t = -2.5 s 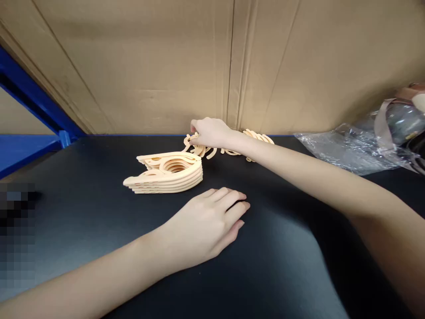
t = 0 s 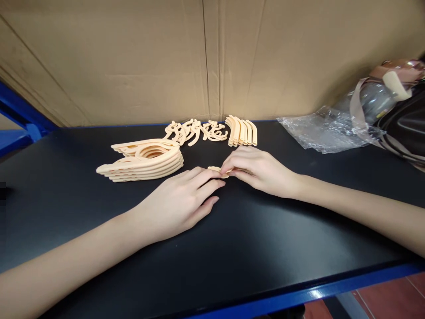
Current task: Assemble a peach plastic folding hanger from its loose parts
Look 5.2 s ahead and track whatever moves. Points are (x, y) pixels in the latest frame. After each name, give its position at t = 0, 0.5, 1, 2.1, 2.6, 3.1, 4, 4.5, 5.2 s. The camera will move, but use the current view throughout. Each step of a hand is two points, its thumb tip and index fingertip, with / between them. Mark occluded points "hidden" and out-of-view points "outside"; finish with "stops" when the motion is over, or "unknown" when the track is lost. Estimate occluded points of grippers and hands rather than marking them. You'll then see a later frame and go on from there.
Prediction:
peach hanger shoulder piece pair: (224, 173) (224, 169) (223, 177) (227, 193) (227, 194) (225, 194) (225, 194) (230, 191) (229, 190)
left hand: (217, 196)/(225, 185) (216, 197)/(226, 185) (214, 194)/(223, 174) (217, 202)/(219, 194) (218, 201)/(220, 195) (215, 197)/(217, 197) stops
right hand: (230, 171)/(224, 177) (232, 168)/(225, 173) (227, 173)/(224, 176) (228, 184)/(225, 188) (228, 184)/(226, 187) (227, 185)/(225, 187) (226, 184)/(224, 187) (227, 155)/(227, 155) (215, 133)/(218, 137)

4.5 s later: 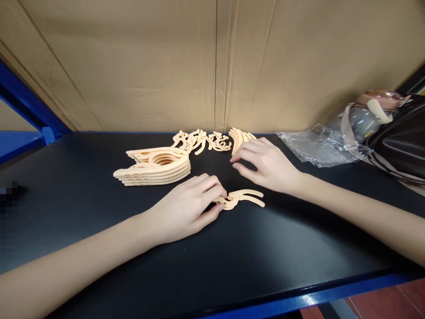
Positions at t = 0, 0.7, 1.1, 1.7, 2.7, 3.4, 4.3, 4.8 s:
peach hanger shoulder piece pair: (238, 198) (236, 197) (236, 197) (239, 204) (246, 216) stops
peach hanger hook: hidden (222, 143) (221, 135) (234, 186) (233, 202) stops
curved peach hanger arm: (257, 147) (257, 147) (257, 147) (257, 147) (257, 145) (260, 144) (269, 161) (262, 167)
curved peach hanger arm: (253, 146) (253, 146) (253, 146) (253, 146) (253, 146) (256, 144) (264, 164) (258, 169)
left hand: (223, 202)/(224, 204) (221, 202)/(223, 205) (223, 204)/(223, 205) (227, 216)/(227, 218) (229, 226)/(230, 228) (230, 224)/(232, 226) stops
right hand: (235, 165)/(234, 165) (222, 145)/(224, 148) (224, 141)/(225, 145) (248, 190)/(247, 193) (250, 168)/(252, 145) (253, 165)/(255, 155) (260, 180)/(271, 182) (259, 182)/(262, 174)

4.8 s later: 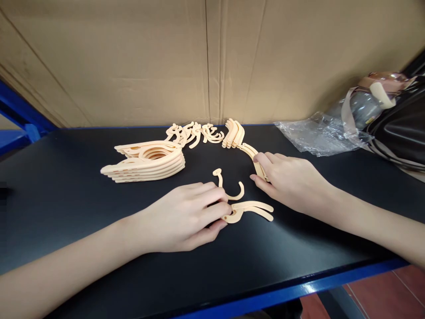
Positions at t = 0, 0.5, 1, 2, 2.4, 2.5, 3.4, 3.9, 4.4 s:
curved peach hanger arm: (259, 158) (260, 159) (249, 162) (238, 165) stops
curved peach hanger arm: (254, 159) (255, 161) (246, 167) (236, 169) stops
right hand: (256, 173)/(259, 165) (253, 178)/(263, 173) (252, 183)/(257, 182) (251, 184)/(241, 174) (250, 183)/(240, 174) (250, 183)/(240, 174) (247, 182)/(240, 172) (245, 206)/(246, 199) (242, 217)/(247, 205)

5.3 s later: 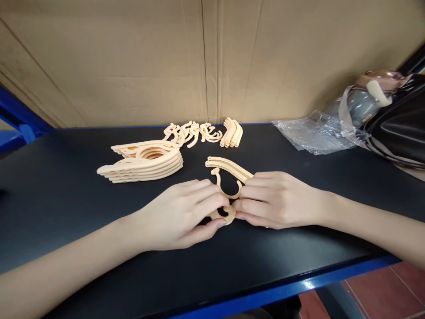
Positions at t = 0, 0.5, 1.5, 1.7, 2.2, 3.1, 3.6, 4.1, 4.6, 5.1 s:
peach hanger shoulder piece pair: (230, 213) (236, 206) stops
peach hanger hook: (225, 194) (226, 196) (227, 195) (227, 197) (228, 203) (237, 204) (239, 199) (236, 194) (233, 193) (231, 191)
left hand: (225, 218)/(226, 216) (219, 203)/(225, 201) (218, 199)/(224, 196) (219, 199)/(224, 198) (221, 201)/(224, 201) (216, 199)/(226, 196) (217, 201)/(227, 194) (220, 202)/(226, 195) stops
right hand: (240, 216)/(245, 210) (239, 200)/(240, 197) (240, 192)/(232, 193) (238, 194)/(233, 194) (236, 204)/(240, 202) (246, 212)/(250, 198) (249, 199)/(247, 191) (247, 193)/(242, 191) (250, 191)/(244, 193) (251, 189)/(238, 187)

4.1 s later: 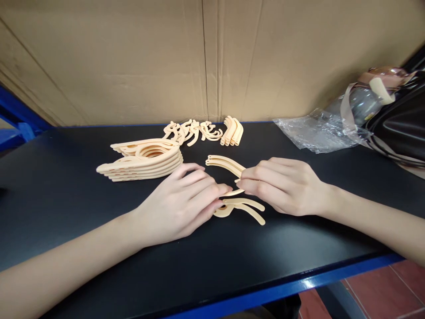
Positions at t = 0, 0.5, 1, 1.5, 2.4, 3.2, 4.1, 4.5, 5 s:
peach hanger hook: (236, 191) (234, 191) (232, 189) (232, 191) (231, 195) (239, 187) (241, 180) (244, 172) (243, 170)
left hand: (221, 200)/(227, 193) (221, 202)/(226, 193) (220, 202)/(225, 193) (225, 207)/(225, 198) (222, 203)/(226, 196) (217, 201)/(232, 203) (224, 212)/(236, 193) (219, 206)/(220, 205) (224, 212)/(228, 208)
right hand: (248, 191)/(243, 188) (251, 188)/(245, 191) (252, 186)/(239, 184) (244, 187)/(239, 185) (242, 193)/(234, 189) (246, 179)/(240, 176) (243, 189)/(240, 186) (244, 179)/(242, 175) (245, 174)/(241, 172)

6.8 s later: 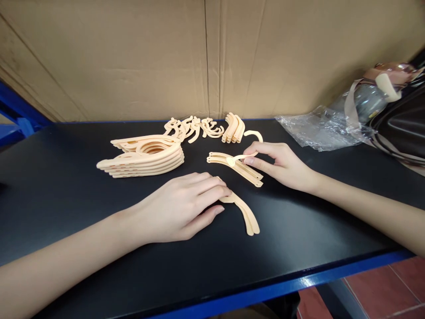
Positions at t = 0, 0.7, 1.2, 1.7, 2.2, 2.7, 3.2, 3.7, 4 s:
peach hanger shoulder piece pair: (238, 201) (228, 183) (201, 188) (209, 171) (200, 174) (189, 178) (179, 181) stops
peach hanger hook: (250, 155) (251, 155) (252, 164) (252, 161) (254, 161) (256, 161) (254, 166) (252, 179) (253, 189)
curved peach hanger arm: (236, 167) (236, 167) (233, 164) (237, 165) (240, 166) (241, 165) (239, 165) (240, 189) (252, 206)
left hand: (221, 206)/(230, 200) (221, 195)/(227, 181) (213, 187)/(217, 177) (205, 179)/(209, 180) (198, 178)/(211, 176) (190, 178)/(212, 176) (222, 212)/(228, 208) (222, 214)/(233, 207) (225, 214)/(227, 210)
right hand: (246, 162)/(244, 164) (246, 162)/(244, 165) (246, 175)/(249, 170) (257, 167)/(252, 168) (253, 166)/(250, 166) (251, 167)/(256, 166) (249, 171)/(253, 169) (243, 187)/(256, 183) (239, 198)/(259, 194)

